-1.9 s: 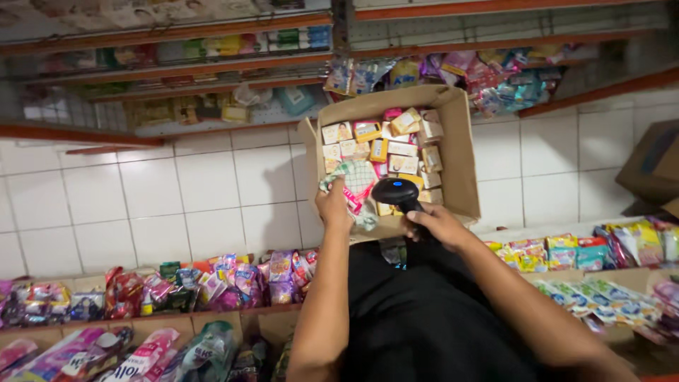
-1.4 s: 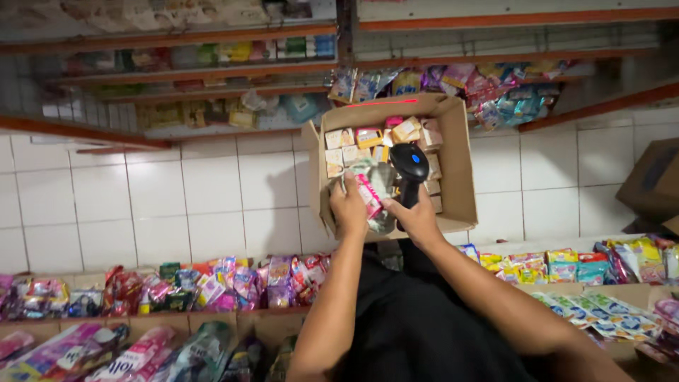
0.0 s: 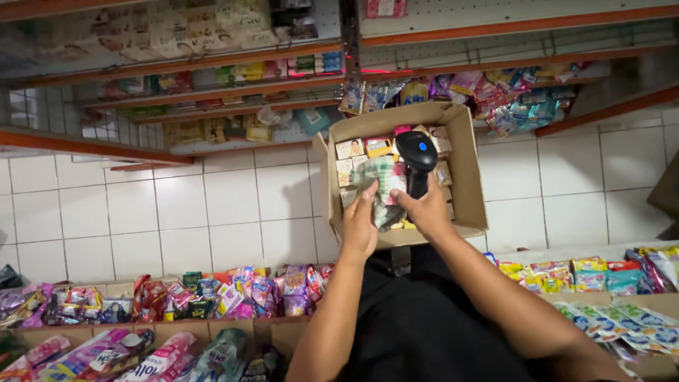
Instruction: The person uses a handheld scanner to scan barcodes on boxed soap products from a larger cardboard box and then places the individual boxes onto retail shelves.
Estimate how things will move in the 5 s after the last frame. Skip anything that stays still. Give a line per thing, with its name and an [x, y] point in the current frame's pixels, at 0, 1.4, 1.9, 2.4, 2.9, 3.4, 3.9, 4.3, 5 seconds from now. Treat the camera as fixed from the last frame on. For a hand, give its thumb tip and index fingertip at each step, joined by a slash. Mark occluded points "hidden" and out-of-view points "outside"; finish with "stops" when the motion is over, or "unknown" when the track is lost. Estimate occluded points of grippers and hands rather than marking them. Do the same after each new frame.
black handheld barcode scanner: [417, 156] [402, 166] [383, 167] [396, 170] [386, 206] [403, 189] [390, 185] stops
green and white checked cloth: [376, 186] [364, 186] [355, 201] [347, 197] [368, 181] [344, 178] [356, 170] [359, 173] [354, 175]
pink soap box: [394, 185] [365, 184] [352, 169] [327, 181] [344, 181] [344, 177] [372, 166] [404, 84] outside
left hand: [369, 194]/[376, 184] [344, 167]/[360, 158] [345, 174]/[347, 164] [302, 171]/[318, 154] [324, 168]/[339, 150] [327, 173]/[330, 161] [356, 167]/[354, 155] [356, 183]/[360, 176] [347, 206]/[350, 204]
right hand: [394, 189]/[406, 171] [387, 197]/[385, 180] [366, 207]/[366, 188] [401, 201]/[399, 177] [405, 234]/[393, 205] [411, 209]/[410, 188] [379, 174]/[377, 158] [409, 95]/[412, 74] outside

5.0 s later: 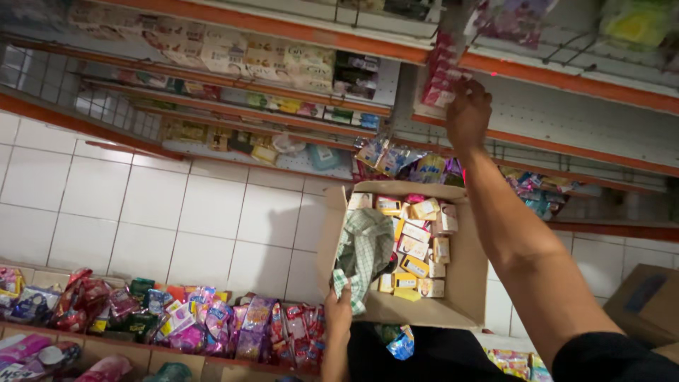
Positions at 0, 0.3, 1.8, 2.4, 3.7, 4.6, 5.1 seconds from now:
green and white checked cloth: [362, 253] [358, 249] [345, 275] [351, 263] [425, 306] [404, 311] [423, 289]
pink soap box: hidden hidden hidden [408, 228] [406, 295] [395, 280] [455, 236]
left hand: [347, 284]/[350, 281] [347, 280]/[340, 269] [306, 322]/[315, 311] [333, 288]/[348, 271] [421, 288]/[409, 265] [377, 257]/[380, 263] [411, 279]/[412, 260]
right hand: [456, 103]/[457, 86] [420, 155]/[425, 149] [401, 197]/[412, 190] [418, 233]/[416, 235] [464, 270]/[444, 255] [414, 293]/[403, 287] [461, 254]/[473, 238]

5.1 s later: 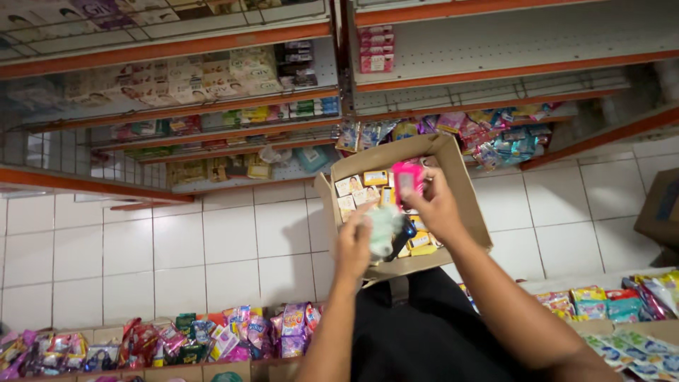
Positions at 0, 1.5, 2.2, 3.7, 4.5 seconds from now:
green and white checked cloth: [383, 228] [355, 213] [343, 220] [325, 217] [420, 230]
pink soap box: [408, 181] [369, 65] [379, 66] stops
pink soap box: hidden hidden hidden [399, 189] [388, 224]
left hand: [368, 221]/[371, 209] [361, 235]/[361, 235] [348, 250]/[347, 251] [321, 248]/[319, 233] [382, 239]/[381, 219]
right hand: [403, 189]/[412, 174] [376, 74]/[362, 57] [371, 68]/[356, 48] [406, 194]/[399, 197] [416, 241]/[413, 227]

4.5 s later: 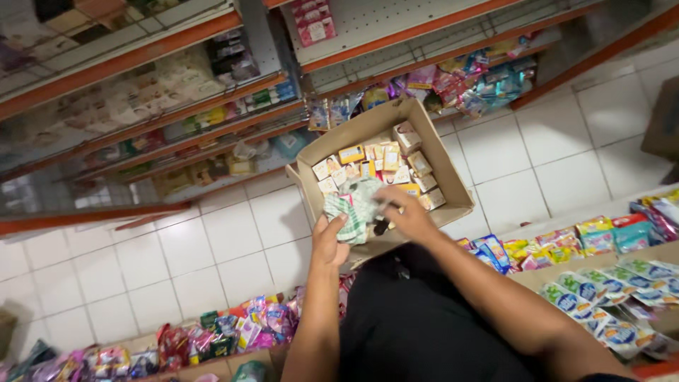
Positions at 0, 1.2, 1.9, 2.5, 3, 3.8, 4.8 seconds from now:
black handheld barcode scanner: [381, 224] [381, 224] [381, 224] [381, 224] [381, 224] [378, 198] [373, 208]
green and white checked cloth: [353, 208] [360, 189] [287, 218] [284, 230] [290, 213] stops
pink soap box: [349, 199] [353, 214] [223, 215] [206, 245] [230, 280] [302, 228] [316, 195]
left hand: [345, 217]/[343, 196] [310, 181]/[326, 177] [239, 225]/[236, 211] [216, 250]/[213, 250] [243, 279]/[241, 276] [286, 220]/[306, 219] [305, 182]/[318, 180]
right hand: [381, 211]/[376, 197] [362, 186]/[354, 183] [259, 235]/[256, 218] [310, 234]/[314, 223] [372, 205]/[377, 213] [375, 198]/[377, 200] [374, 228]/[381, 215]

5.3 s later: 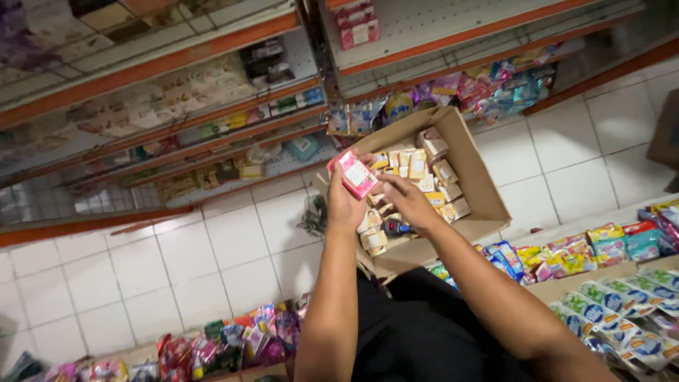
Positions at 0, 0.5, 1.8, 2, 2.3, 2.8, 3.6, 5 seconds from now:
black handheld barcode scanner: [397, 226] [397, 226] [397, 226] [397, 226] [393, 226] [396, 237] [414, 239] [392, 223]
green and white checked cloth: [314, 216] [314, 216] [314, 216] [314, 216] [314, 216] [314, 216] [314, 216] [263, 254]
pink soap box: [355, 174] [373, 95] [350, 46] stops
left hand: [337, 163]/[356, 152] [353, 162]/[349, 151] [311, 253]/[316, 251] [313, 279]/[317, 277] [326, 308]/[328, 306] [335, 307]/[338, 308] [306, 262]/[307, 266] [281, 276]/[285, 272]
right hand: [387, 190]/[379, 181] [386, 106]/[390, 87] [377, 87]/[391, 72] [393, 211]/[397, 199] [399, 243]/[401, 225] [393, 232]/[402, 232] [393, 246]/[400, 239] [398, 239]/[406, 228]

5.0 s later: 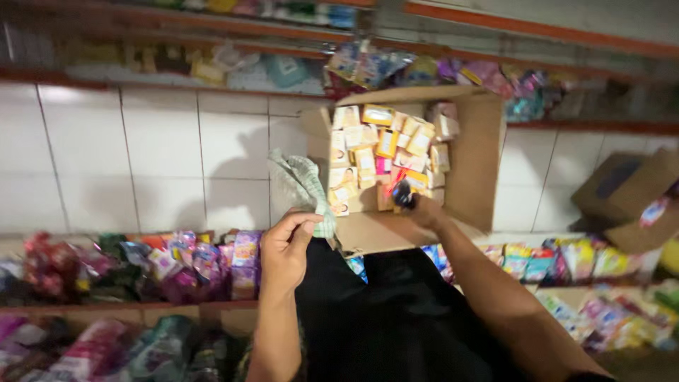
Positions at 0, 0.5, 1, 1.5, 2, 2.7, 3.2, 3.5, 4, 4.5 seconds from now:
black handheld barcode scanner: [403, 194] [466, 180] [469, 130] [468, 123] stops
green and white checked cloth: [303, 189] [397, 211] [343, 228] [344, 275] [367, 208] [405, 204] [404, 155] [385, 218] [414, 190] [414, 190]
pink soap box: [383, 166] [383, 166] [383, 166] [392, 163] [397, 190] [367, 143] [380, 111] [388, 124] [456, 103] [477, 19]
left hand: [314, 224]/[319, 220] [419, 239]/[412, 231] [356, 297]/[332, 274] [352, 314]/[348, 296] [386, 224]/[394, 211] [409, 163]/[413, 144] [402, 132]/[429, 133] [419, 106]/[438, 138] [508, 109]/[513, 99] [529, 0]/outside
right hand: [402, 213]/[412, 205] [463, 194]/[462, 192] [465, 154]/[478, 149] [411, 160]/[426, 162] [432, 214]/[424, 199] [437, 251]/[440, 229] [407, 220]/[430, 197] [439, 232]/[466, 195] [543, 126]/[555, 96] [562, 21]/outside

